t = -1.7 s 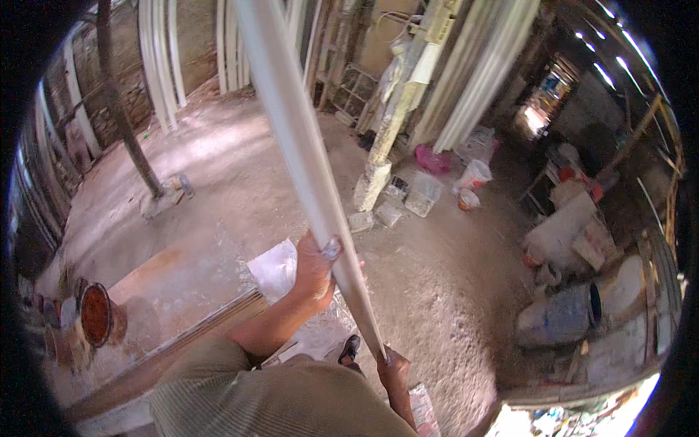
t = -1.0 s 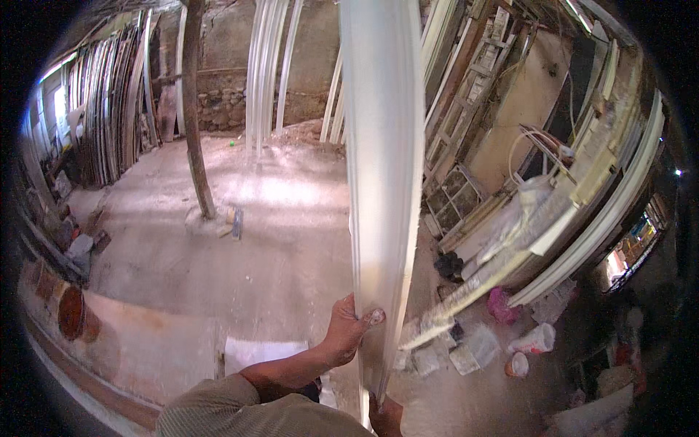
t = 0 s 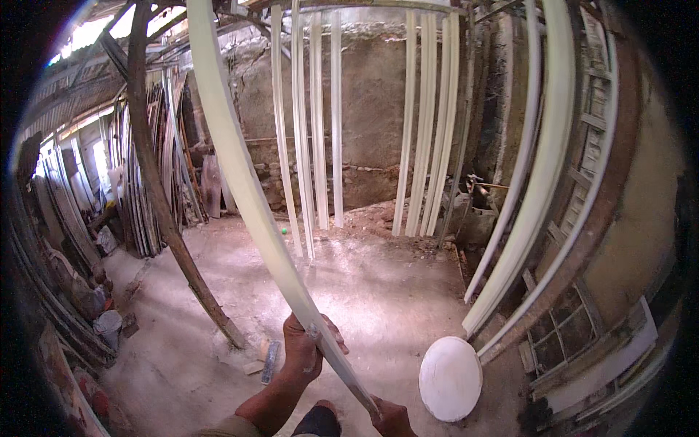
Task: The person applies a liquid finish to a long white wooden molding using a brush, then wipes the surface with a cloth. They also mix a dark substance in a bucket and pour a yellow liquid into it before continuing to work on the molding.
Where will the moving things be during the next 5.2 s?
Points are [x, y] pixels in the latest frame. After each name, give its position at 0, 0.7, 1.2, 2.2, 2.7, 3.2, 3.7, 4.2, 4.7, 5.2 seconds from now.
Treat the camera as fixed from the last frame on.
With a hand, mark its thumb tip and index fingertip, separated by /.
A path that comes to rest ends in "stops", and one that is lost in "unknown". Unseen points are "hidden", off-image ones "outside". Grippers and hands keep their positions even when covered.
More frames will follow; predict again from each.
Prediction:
long white plaster molding: [242, 186] [324, 125] [340, 104] [351, 93] [337, 90] [335, 91] [334, 92] [333, 95] [333, 119] [337, 126]
left hand: [322, 322]/[322, 320] [358, 178]/[359, 181] [370, 156]/[368, 155] [368, 126]/[361, 120] [359, 123]/[356, 111] [348, 111]/[346, 101] [349, 103]/[347, 94] [352, 113]/[348, 103] [352, 129]/[346, 121] [345, 137]/[341, 130]
right hand: [371, 408]/[372, 398] [376, 254]/[378, 253] [386, 201]/[386, 200] [366, 157]/[363, 161] [352, 154]/[350, 158] [346, 136]/[345, 141] [344, 131]/[344, 136] [348, 140]/[347, 145] [344, 142]/[342, 146] [345, 137]/[341, 137]

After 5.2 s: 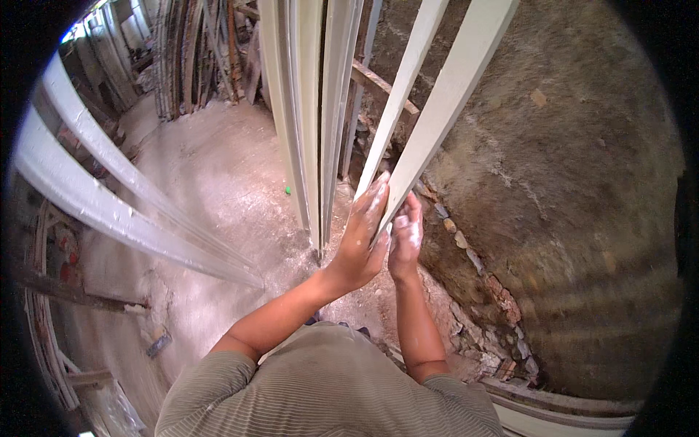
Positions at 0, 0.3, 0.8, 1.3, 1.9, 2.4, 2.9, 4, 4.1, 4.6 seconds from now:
long white plaster molding: [439, 115] [399, 127] [443, 139] [374, 208] hidden hidden hidden hidden hidden hidden
left hand: [389, 229]/[388, 187] [357, 225]/[354, 204] [327, 278]/[332, 256] [200, 393]/[194, 380] outside outside outside unknown
right hand: [398, 217]/[402, 189] [375, 203]/[377, 194] [404, 181]/[412, 165] [399, 203]/[398, 194] [166, 355]/[171, 351] outside [121, 405]/[123, 402] unknown

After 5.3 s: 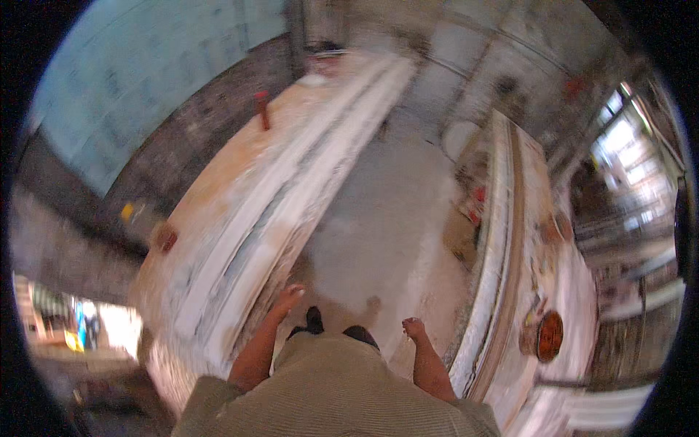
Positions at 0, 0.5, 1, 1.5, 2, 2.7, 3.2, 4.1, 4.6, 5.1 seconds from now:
metal scraper with plaster-covered handle: hidden [534, 236] [534, 236] [534, 236] [533, 207] [494, 119] [490, 116] [505, 145] [516, 162] [519, 200]
brush with tan bristles: hidden hidden [534, 160] [534, 160] [534, 160] [532, 168] [515, 135] [517, 173] [514, 191] [512, 178]
left hand: [306, 292]/[307, 289] [335, 234]/[335, 234] [414, 177]/[412, 179] [469, 154]/[467, 156] [518, 167]/[516, 172] [492, 120]/[492, 122] [487, 113]/[486, 114] [502, 139]/[504, 143] [515, 157]/[517, 160] [518, 193]/[522, 200]
right hand: [403, 324]/[405, 324] [406, 309]/[403, 314] [505, 220]/[503, 222] [526, 237]/[530, 240] [525, 206]/[531, 210] [531, 174]/[535, 174] [510, 133]/[511, 136] [519, 177]/[517, 181] [509, 195]/[511, 196] [503, 181]/[507, 181]

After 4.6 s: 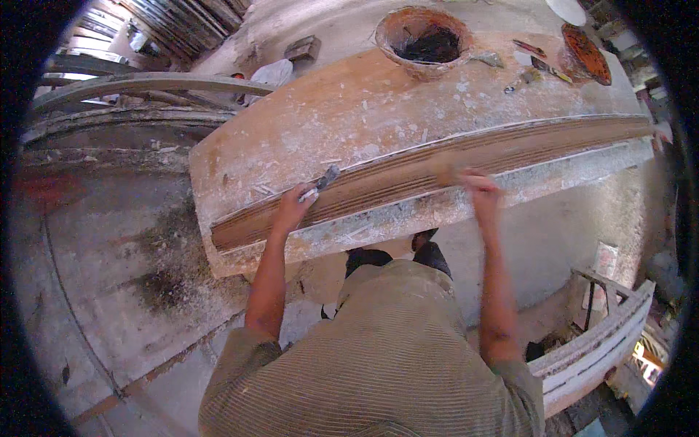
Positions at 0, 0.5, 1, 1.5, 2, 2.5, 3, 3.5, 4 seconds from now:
metal scraper with plaster-covered handle: [320, 185] [424, 143] [447, 108] [423, 131] [473, 129] [532, 126] [591, 155] [604, 128] [599, 103]
brush with tan bristles: [455, 176] [459, 201] [498, 140] [451, 174] [534, 134] [589, 152] [616, 127] [635, 136] [642, 120]
left hand: [313, 195]/[311, 185] [417, 154]/[416, 137] [435, 114]/[438, 101] [421, 135]/[421, 133] [481, 134]/[476, 128] [542, 133]/[537, 126] [598, 162]/[594, 156] [612, 135]/[607, 127] [610, 110]/[604, 103]
right hand: [468, 181]/[464, 176] [478, 216]/[472, 209] [509, 144]/[504, 143] [460, 193]/[459, 186] [532, 128]/[530, 129] [589, 149]/[584, 149] [617, 122]/[614, 123] [634, 142]/[632, 137] [642, 123]/[640, 122]

